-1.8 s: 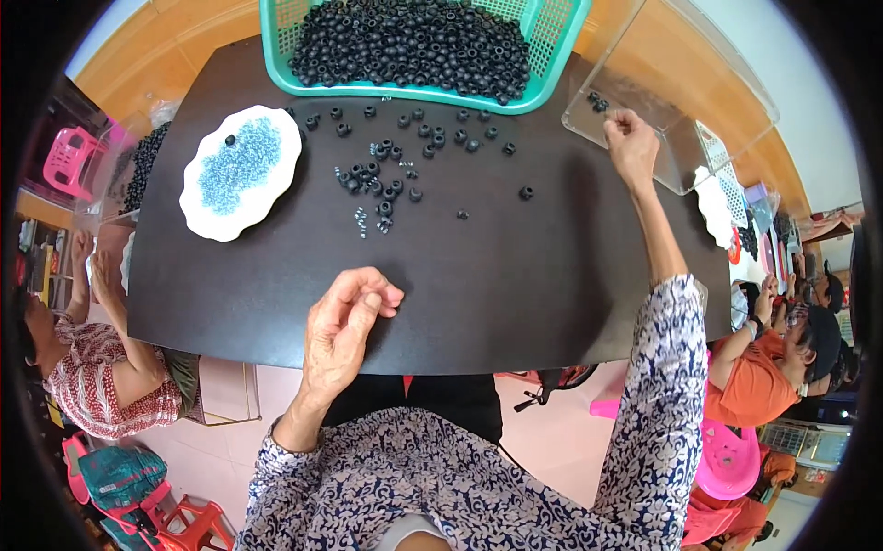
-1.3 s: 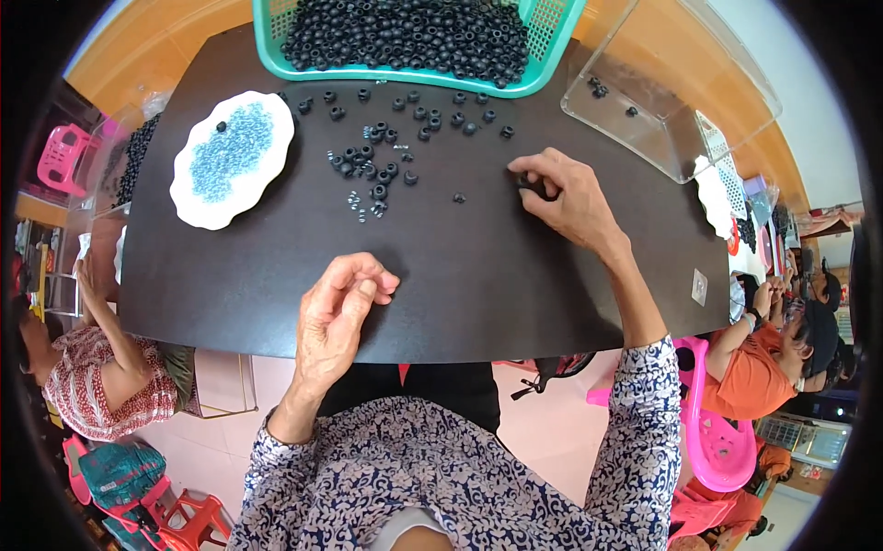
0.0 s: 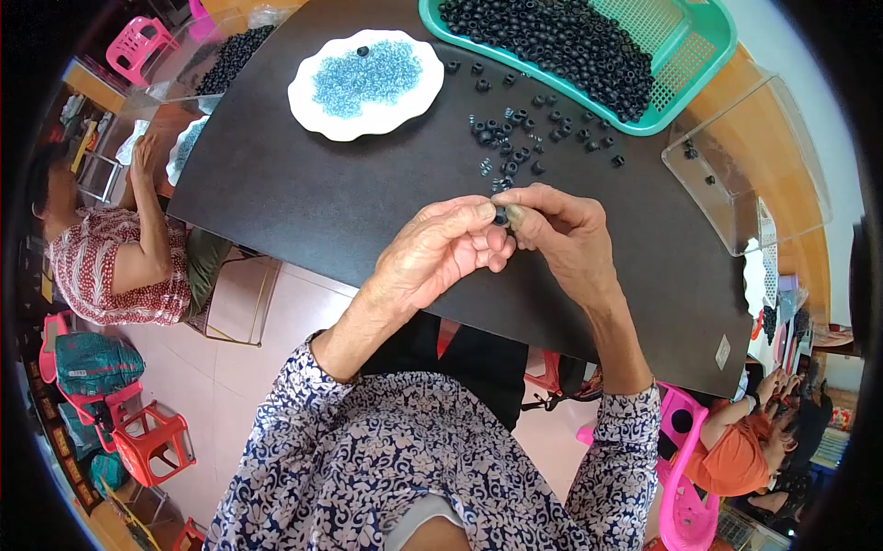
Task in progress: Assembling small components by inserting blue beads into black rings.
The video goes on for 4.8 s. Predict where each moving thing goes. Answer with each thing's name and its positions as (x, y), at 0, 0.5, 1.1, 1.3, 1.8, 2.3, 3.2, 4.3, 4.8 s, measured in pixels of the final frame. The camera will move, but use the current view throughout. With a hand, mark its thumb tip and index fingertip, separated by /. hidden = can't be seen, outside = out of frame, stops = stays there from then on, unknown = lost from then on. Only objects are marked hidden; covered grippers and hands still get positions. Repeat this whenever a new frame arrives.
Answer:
black ring bead: (499, 215) (500, 205) (500, 211) (495, 211) (487, 214) (493, 211) (469, 218) (446, 188) (486, 205)
small blue coil bead: hidden hidden hidden hidden hidden hidden hidden (486, 156) (495, 210)
left hand: (485, 205)/(502, 220) (481, 198)/(504, 200) (482, 203)/(497, 198) (479, 208)/(497, 197) (470, 201)/(504, 208) (473, 205)/(499, 211) (465, 221)/(482, 219) (442, 194)/(462, 192) (473, 206)/(489, 204)
right hand: (511, 218)/(498, 197) (507, 220)/(513, 192) (505, 227)/(508, 203) (504, 225)/(509, 203) (500, 227)/(505, 199) (503, 224)/(503, 199) (525, 203)/(516, 187) (494, 161)/(487, 153) (505, 220)/(505, 203)

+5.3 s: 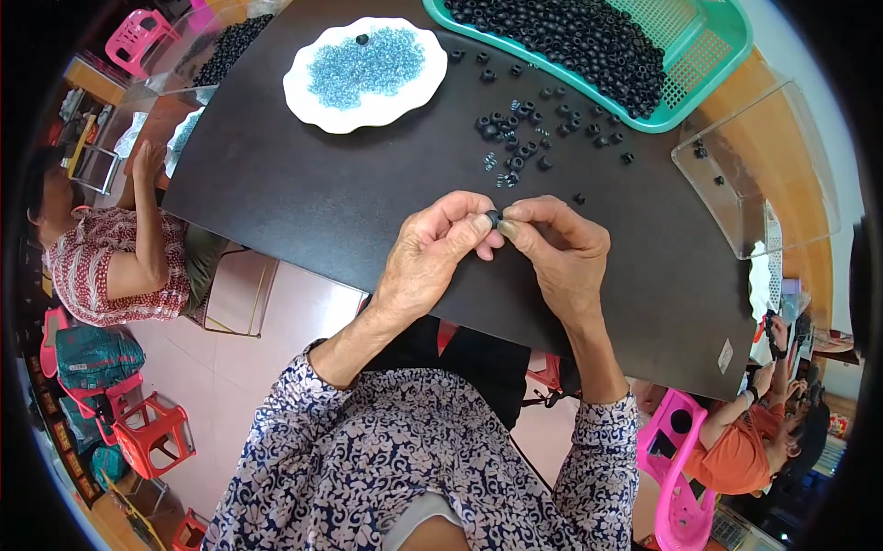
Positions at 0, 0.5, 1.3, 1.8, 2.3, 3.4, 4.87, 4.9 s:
black ring bead: (493, 218) (492, 216) (492, 219) (495, 220) (481, 218) (488, 218) (440, 189) (441, 189)
small black plug: (579, 198) (579, 198) (579, 198) (579, 198) (579, 198) (504, 220) (487, 225) (487, 225)
left hand: (481, 218)/(495, 216) (480, 214)/(495, 215) (479, 215)/(495, 213) (482, 218)/(500, 217) (469, 214)/(487, 218) (475, 212)/(495, 213) (416, 184)/(444, 184) (419, 184)/(446, 185)
right hand: (507, 232)/(511, 214) (507, 227)/(511, 216) (505, 234)/(509, 222) (509, 229)/(509, 213) (613, 201)/(610, 191) (510, 231)/(505, 211) (515, 232)/(497, 206) (514, 228)/(495, 206)

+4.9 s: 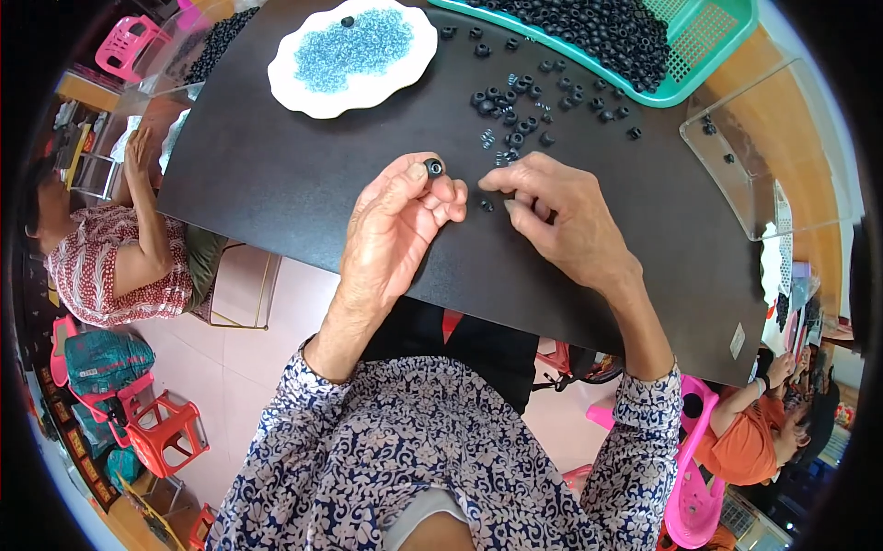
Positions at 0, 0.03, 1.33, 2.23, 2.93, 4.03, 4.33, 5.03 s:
black ring bead: (433, 168) (435, 168) (441, 172) (468, 199) (475, 204) (479, 199) stops
left hand: (408, 164)/(438, 163) (411, 164)/(440, 164) (420, 167)/(447, 169) (455, 200)/(473, 192) (466, 204)/(478, 199) (463, 197)/(484, 195) (469, 194)/(497, 199) (472, 187)/(498, 189)
right hand: (517, 211)/(496, 185) (516, 207)/(493, 184) (509, 224)/(498, 205) (494, 228)/(491, 207) (496, 225)/(492, 208) (489, 226)/(493, 207) (487, 228)/(482, 181) (484, 221)/(494, 201)

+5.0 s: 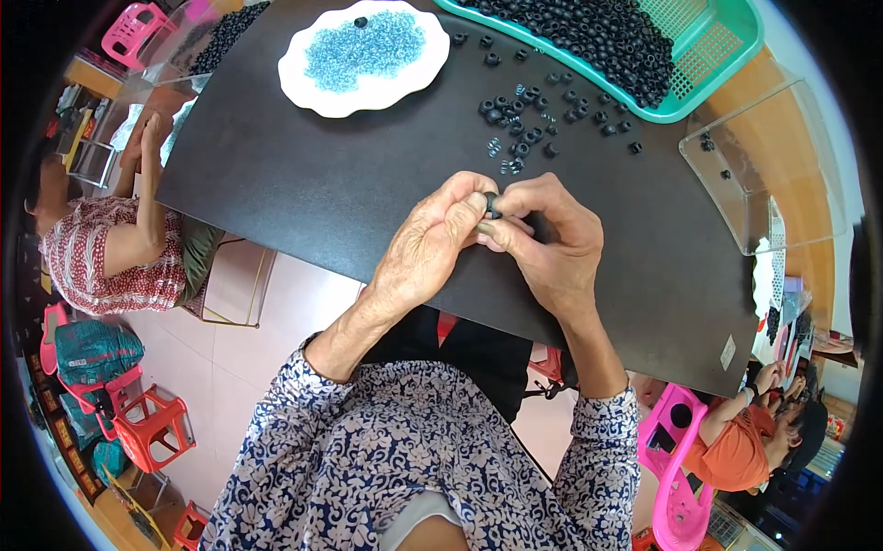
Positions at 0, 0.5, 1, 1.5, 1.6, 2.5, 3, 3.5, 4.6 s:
left hand: (480, 193)/(504, 197) (476, 190)/(499, 186) (476, 189)/(497, 190) (483, 198)/(510, 202) (482, 197)/(512, 200) (487, 204)/(506, 203) (477, 190)/(506, 195) (477, 198)/(496, 193) (492, 225)/(500, 216)
right hand: (489, 228)/(500, 209) (493, 222)/(508, 212) (493, 219)/(505, 211) (498, 229)/(495, 191) (496, 228)/(494, 188) (491, 227)/(496, 199) (498, 222)/(494, 178) (492, 212)/(491, 188) (699, 148)/(693, 151)

